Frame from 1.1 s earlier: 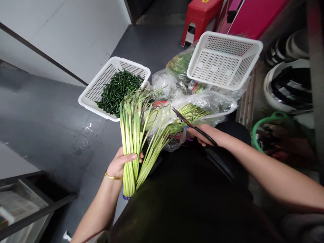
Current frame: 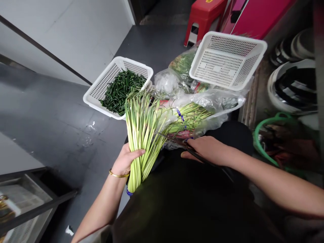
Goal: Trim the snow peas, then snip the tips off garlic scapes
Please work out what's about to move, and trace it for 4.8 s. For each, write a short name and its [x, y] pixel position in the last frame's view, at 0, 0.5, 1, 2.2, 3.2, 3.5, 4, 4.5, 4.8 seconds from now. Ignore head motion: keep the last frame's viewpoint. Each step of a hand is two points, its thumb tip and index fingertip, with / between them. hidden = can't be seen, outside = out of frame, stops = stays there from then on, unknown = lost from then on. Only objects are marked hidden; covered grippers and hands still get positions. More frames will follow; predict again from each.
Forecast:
large black scissors: [185, 147] [186, 150] [187, 149] [185, 151] [197, 133] [195, 131] [200, 133] [188, 146] [187, 138]
right hand: [182, 156]/[190, 152] [183, 159]/[191, 155] [183, 157]/[191, 154] [177, 156]/[186, 154] [193, 139]/[195, 143] [187, 133]/[191, 138] [194, 136]/[197, 140] [181, 151]/[188, 148] [181, 145]/[184, 142]

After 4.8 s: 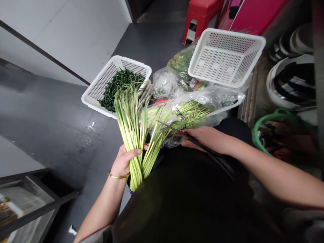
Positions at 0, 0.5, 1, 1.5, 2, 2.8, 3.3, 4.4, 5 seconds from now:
bunch of garlic scapes: [137, 139] [137, 140] [138, 140] [139, 140] [140, 139] [140, 137] [143, 137] [137, 137] [141, 137]
large black scissors: [187, 136] [188, 132] [192, 131] [183, 144] [184, 146] [199, 150] [182, 145] [186, 146] [184, 145]
left hand: [143, 151]/[144, 145] [143, 152]/[146, 146] [144, 152]/[144, 143] [145, 151]/[145, 144] [148, 151]/[145, 147] [148, 148]/[144, 145] [150, 150]/[147, 145] [146, 149]/[142, 144] [150, 151]/[145, 146]
right hand: [181, 144]/[184, 140] [182, 136]/[188, 143] [185, 136]/[191, 142] [178, 153]/[188, 147] [180, 153]/[189, 149] [190, 157]/[199, 155] [178, 154]/[187, 150] stops

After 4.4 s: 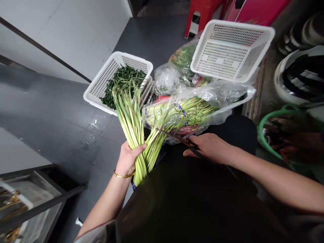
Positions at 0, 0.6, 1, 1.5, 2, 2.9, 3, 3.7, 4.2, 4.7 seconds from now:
large black scissors: [188, 143] [186, 141] [197, 142] [197, 136] [181, 146] [182, 148] [181, 147] [181, 144] [194, 138] [194, 141]
right hand: [182, 152]/[191, 147] [181, 151]/[190, 146] [191, 147]/[198, 150] [194, 146]/[200, 149] [176, 155]/[188, 148] [177, 157]/[189, 150] [177, 158]/[188, 150] [172, 150]/[181, 149] [185, 144]/[189, 141] [187, 149]/[197, 146]

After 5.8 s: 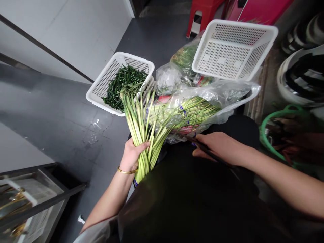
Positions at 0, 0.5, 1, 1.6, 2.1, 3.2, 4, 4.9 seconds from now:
bunch of garlic scapes: [143, 133] [143, 135] [144, 134] [141, 135] [146, 136] [143, 135] [149, 134] [150, 134]
large black scissors: [198, 144] [189, 143] [183, 139] [197, 144] [194, 129] [205, 127] [194, 131] [208, 126]
right hand: [189, 152]/[198, 148] [184, 151]/[194, 147] [178, 148]/[188, 142] [190, 152]/[200, 150] [187, 135]/[195, 137] [200, 133]/[206, 134] [189, 139]/[197, 136] [201, 134]/[208, 137]

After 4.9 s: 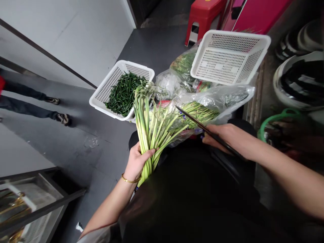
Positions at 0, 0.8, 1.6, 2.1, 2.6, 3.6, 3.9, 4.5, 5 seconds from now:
bunch of garlic scapes: [150, 138] [150, 137] [154, 136] [156, 137] [152, 137] [157, 138] [153, 138] [153, 138] [156, 138]
large black scissors: [206, 130] [186, 146] [192, 134] [191, 135] [191, 143] [192, 134] [202, 139] [200, 125] [211, 120]
left hand: [155, 150]/[153, 144] [155, 148]/[154, 143] [159, 150]/[156, 145] [160, 151]/[158, 147] [158, 150]/[154, 148] [162, 153]/[159, 149] [157, 149]/[153, 143] [161, 153]/[156, 146] [162, 153]/[158, 146]
right hand: [199, 138]/[207, 141] [181, 156]/[192, 147] [187, 142]/[197, 139] [185, 143]/[195, 139] [190, 153]/[194, 146] [186, 139]/[196, 138] [194, 146]/[199, 145] [191, 130]/[201, 132] [202, 125]/[211, 126]

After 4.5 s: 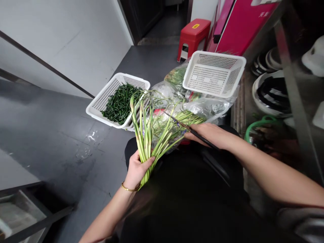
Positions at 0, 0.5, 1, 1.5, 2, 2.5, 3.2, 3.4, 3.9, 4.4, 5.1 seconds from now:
large black scissors: [191, 130] [201, 126] [199, 139] [184, 150] [185, 151] [185, 153] [187, 152] [184, 150] [187, 149] [185, 149] [182, 153]
right hand: [184, 135]/[192, 137] [193, 130]/[201, 131] [196, 145]/[203, 149] [180, 159]/[186, 152] [182, 160]/[189, 153] [183, 161]/[190, 157] [184, 161]/[193, 156] [180, 160]/[189, 154] [181, 156]/[190, 149] [181, 158]/[192, 151] [178, 163]/[188, 157]

